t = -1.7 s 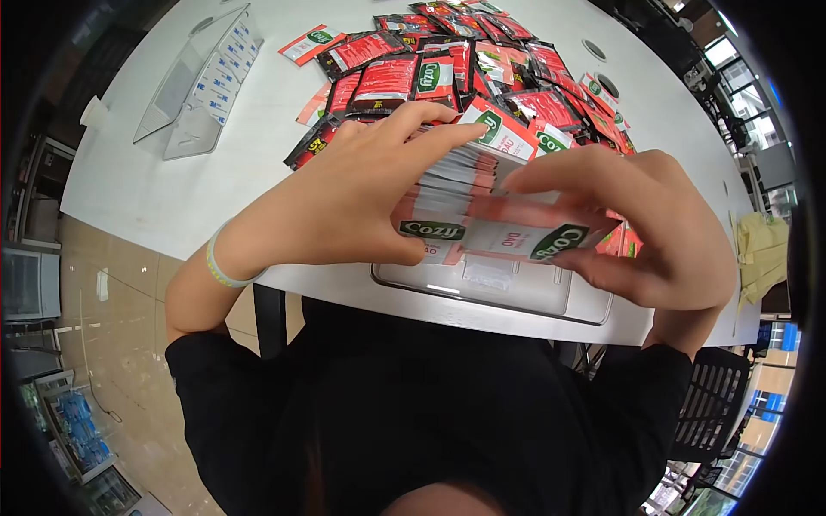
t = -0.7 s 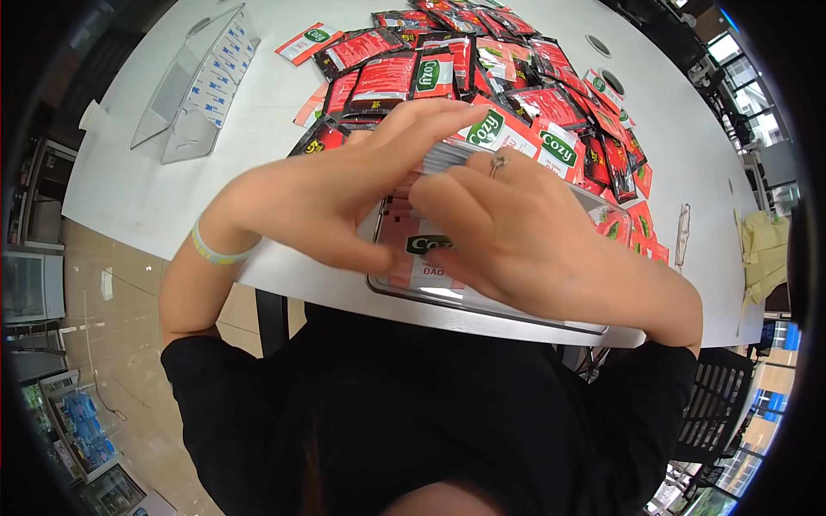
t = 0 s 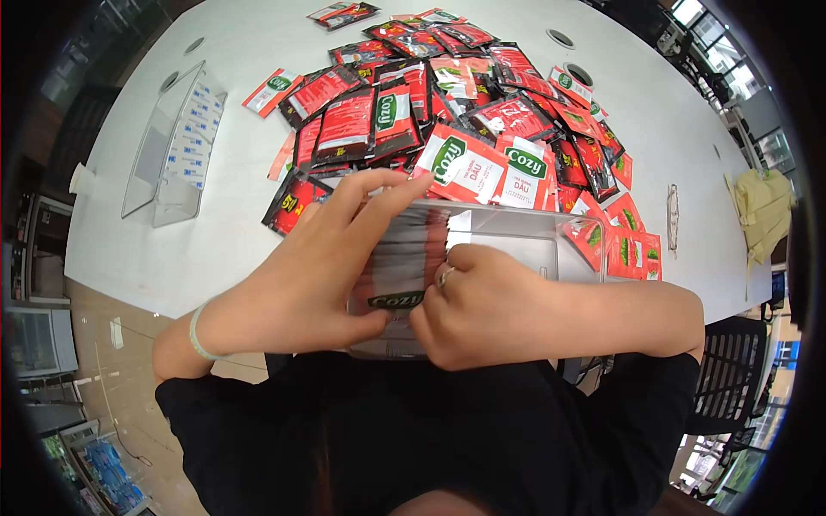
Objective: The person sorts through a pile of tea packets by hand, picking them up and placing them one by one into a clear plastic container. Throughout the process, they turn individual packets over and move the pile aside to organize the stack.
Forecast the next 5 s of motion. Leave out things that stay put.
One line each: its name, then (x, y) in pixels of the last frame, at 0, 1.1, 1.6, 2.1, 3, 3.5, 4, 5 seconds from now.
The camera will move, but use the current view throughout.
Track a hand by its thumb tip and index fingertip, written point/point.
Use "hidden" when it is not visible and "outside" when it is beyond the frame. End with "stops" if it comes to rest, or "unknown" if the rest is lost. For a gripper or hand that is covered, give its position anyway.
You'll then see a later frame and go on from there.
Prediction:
clear plastic container: (484, 264) (477, 288) (471, 290) (471, 290) (488, 294) (483, 287) (492, 268) (496, 282)
pink Cozy tea packet: (458, 75) (454, 76) (558, 121) (404, 331) (429, 331) stops
left hand: (376, 307)/(431, 181) (396, 334)/(396, 138) (348, 350)/(403, 157) (349, 358)/(388, 181) (373, 372)/(369, 174) (374, 382)/(369, 166) (366, 344)/(396, 165) (371, 364)/(406, 173)
right hand: (453, 324)/(463, 317) (469, 103)/(441, 73) (567, 152)/(563, 112) (434, 320)/(436, 293) (407, 335)/(302, 309) (380, 418)/(250, 354) (643, 469)/(677, 407) (668, 443)/(699, 393)

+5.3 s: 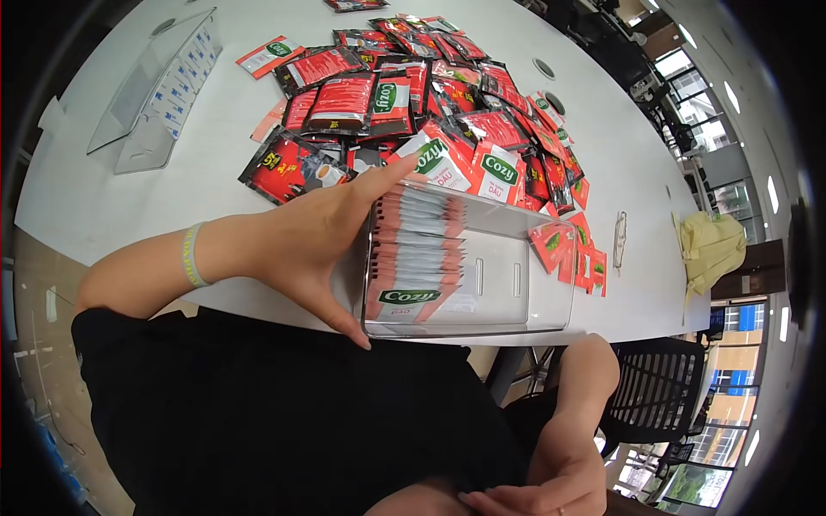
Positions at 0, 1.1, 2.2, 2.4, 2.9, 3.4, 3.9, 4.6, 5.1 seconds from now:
pink Cozy tea packet: (496, 177) (496, 177) (496, 177) (496, 177) (491, 166) (514, 140) (449, 305) (403, 310) hidden
red and white Cozy strawberry tea packet: (438, 163) (438, 163) (424, 161) (406, 163) (395, 150) (393, 144) (409, 148) (400, 143) (400, 143)
pile of red and black packets: (423, 103) (416, 108) (447, 114) (446, 106) (437, 109) (443, 114) (447, 123) stops
left hand: (347, 336)/(422, 153) (309, 76)/(306, 44) (376, 158)/(402, 110) (366, 143)/(386, 99) (381, 154)/(412, 114) (385, 143)/(406, 101) (399, 161)/(420, 143) (359, 367)/(469, 214) (380, 347)/(464, 235)
right hand: (642, 405)/(668, 360) (642, 356)/(658, 327) (528, 175)/(531, 144) (546, 168)/(557, 142) (533, 182)/(533, 149) (521, 162)/(537, 149) (475, 313)/(482, 298) (440, 342)/(446, 311) (580, 270)/(598, 213)

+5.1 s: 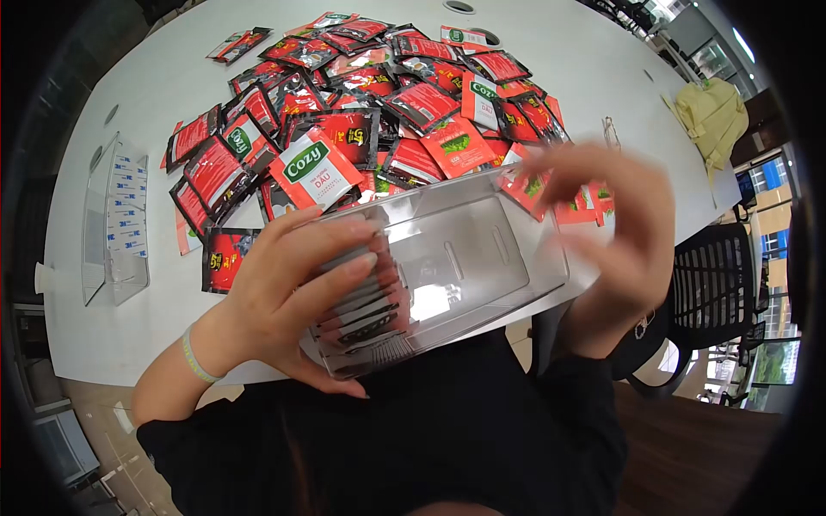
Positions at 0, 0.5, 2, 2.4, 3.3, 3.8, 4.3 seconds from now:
pink Cozy tea packet: hidden hidden (444, 80) (474, 69) (349, 249) hidden hidden
left hand: (360, 383)/(373, 261) (369, 368)/(400, 319) (341, 405)/(337, 263) (346, 396)/(364, 263) (350, 384)/(341, 245) (339, 387)/(331, 214) (338, 383)/(331, 211)
right hand: (532, 244)/(534, 157) (428, 146)/(415, 94) (463, 83)/(460, 70) (503, 67)/(495, 56) (380, 270)/(367, 250) (504, 82)/(500, 64) (516, 94)/(519, 88)

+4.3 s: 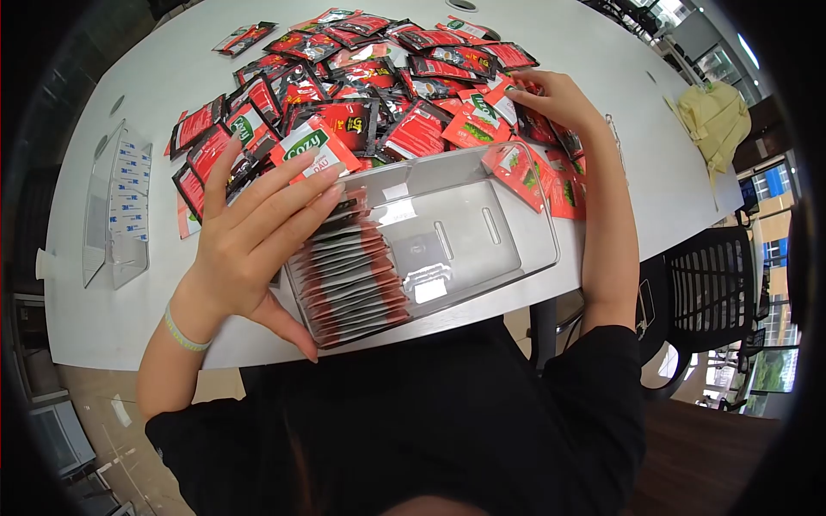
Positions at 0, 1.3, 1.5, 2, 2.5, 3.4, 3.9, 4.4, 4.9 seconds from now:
clear plastic container: (421, 243) (413, 241) (411, 240) (410, 242) (391, 249) (402, 242) (398, 244) stops
pink Cozy tea packet: hidden hidden hidden (414, 46) (355, 168) (317, 205) (317, 205) hidden hidden
pink Cozy tea packet: hidden (374, 54) (407, 53) (384, 64) (384, 64) (390, 62) (422, 68) (414, 71) (425, 20)
pile of red and black packets: (369, 99) (359, 96) (358, 97) (328, 109) stops
left hand: (327, 363)/(326, 190) (321, 350)/(337, 200) (322, 349)/(337, 200) (322, 347)/(336, 201) (319, 340)/(282, 161) (299, 283)/(310, 188) (305, 306)/(313, 184) (337, 349)/(351, 188) (319, 343)/(335, 194)
right hand: (514, 88)/(518, 83) (384, 76)/(383, 66) (417, 61)/(431, 60) (423, 55)/(421, 51) (393, 149)/(379, 132) (388, 62)/(385, 49) (416, 79)/(424, 64) (425, 85)/(415, 72) (475, 54)/(446, 35)

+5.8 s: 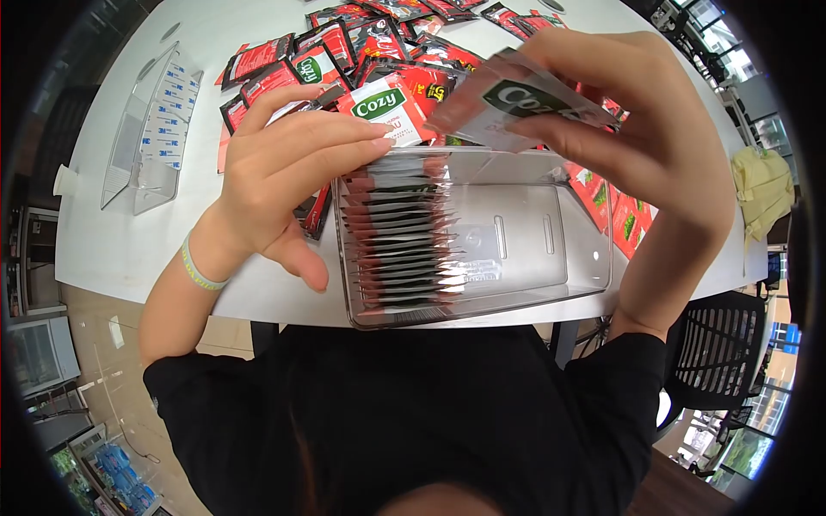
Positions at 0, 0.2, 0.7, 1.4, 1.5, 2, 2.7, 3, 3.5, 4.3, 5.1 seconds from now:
clear plastic container: (474, 236) (472, 236) (460, 235) (449, 237) (450, 238) (452, 238) (450, 239) (445, 239) (422, 244) (428, 236) (428, 232)
pink Cozy tea packet: (516, 110) (491, 135) (395, 165) (366, 172) (365, 173) (366, 172) (369, 166) hidden hidden hidden hidden
left hand: (338, 307)/(373, 142) (342, 305)/(370, 151) (352, 294)/(377, 148) (335, 168)/(359, 145) (335, 177)/(364, 149) (363, 171)/(376, 154) (363, 165)/(378, 161) (363, 167)/(376, 171) (357, 153)/(353, 177) (353, 150)/(382, 150) (350, 159)/(390, 143)
right hand: (512, 135)/(486, 92) (498, 138)/(467, 99) (441, 160)/(423, 127) (395, 171)/(417, 149) (397, 178)/(425, 155) (408, 173)/(422, 149) (395, 157)/(436, 167) (398, 257)/(336, 130) (431, 340)/(386, 263) (446, 304)/(439, 297) (432, 325)/(391, 282)

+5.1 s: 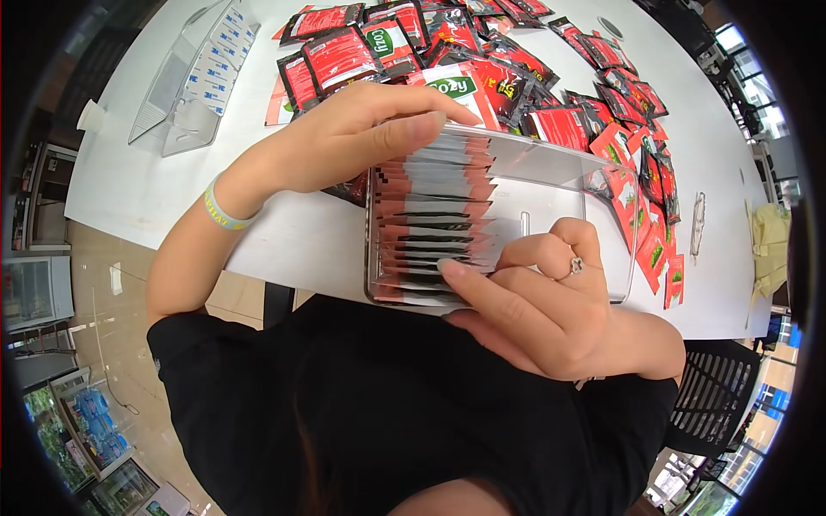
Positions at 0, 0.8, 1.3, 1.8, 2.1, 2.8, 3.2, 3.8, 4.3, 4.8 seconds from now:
left hand: (442, 129)/(469, 126) (438, 123)/(470, 127) (435, 121)/(467, 126) (436, 111)/(473, 132) stops
right hand: (480, 314)/(457, 262) (485, 311)/(467, 295) (472, 325)/(457, 316) (470, 314)/(455, 267) (468, 313)/(464, 287) (477, 323)/(457, 250) (462, 330)/(442, 271) (465, 323)/(445, 235) (471, 317)/(453, 236) (463, 315)/(445, 241)

